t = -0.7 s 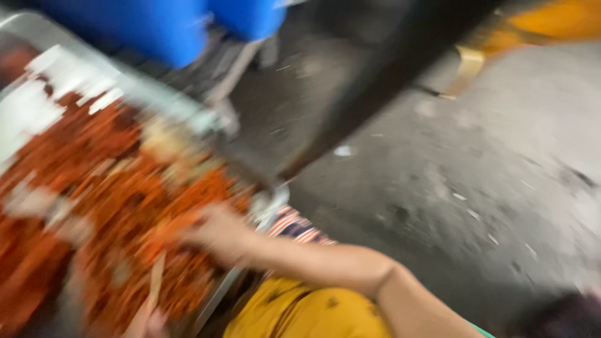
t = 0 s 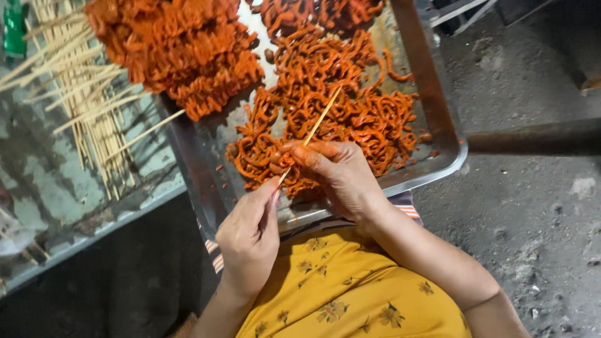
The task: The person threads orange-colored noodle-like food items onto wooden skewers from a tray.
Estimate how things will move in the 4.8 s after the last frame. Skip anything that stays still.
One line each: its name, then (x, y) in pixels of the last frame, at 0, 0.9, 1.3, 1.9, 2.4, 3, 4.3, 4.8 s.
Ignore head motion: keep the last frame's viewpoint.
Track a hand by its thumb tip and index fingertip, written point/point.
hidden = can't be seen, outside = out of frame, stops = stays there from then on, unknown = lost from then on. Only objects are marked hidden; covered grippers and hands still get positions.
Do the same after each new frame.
wooden skewer with orange food: (309, 137) (279, 136) (271, 133) (274, 138) (276, 140) (322, 167) (322, 173) (304, 166)
orange noodle-like food strand: hidden hidden hidden hidden (380, 134) (361, 140) (356, 134) (349, 134)
left hand: (275, 197)/(273, 185) (255, 195)/(250, 185) (252, 195)/(246, 184) (253, 196)/(249, 187) (254, 197)/(250, 187) (280, 221)/(275, 212) (282, 221)/(281, 204) (270, 215)/(264, 202)
right hand: (299, 151)/(284, 152) (469, 94)/(473, 80) (422, 111)/(423, 102) (366, 96)/(366, 82) (393, 116)/(377, 105) (383, 132)/(372, 120) (369, 150)/(365, 135) (375, 145)/(373, 133)

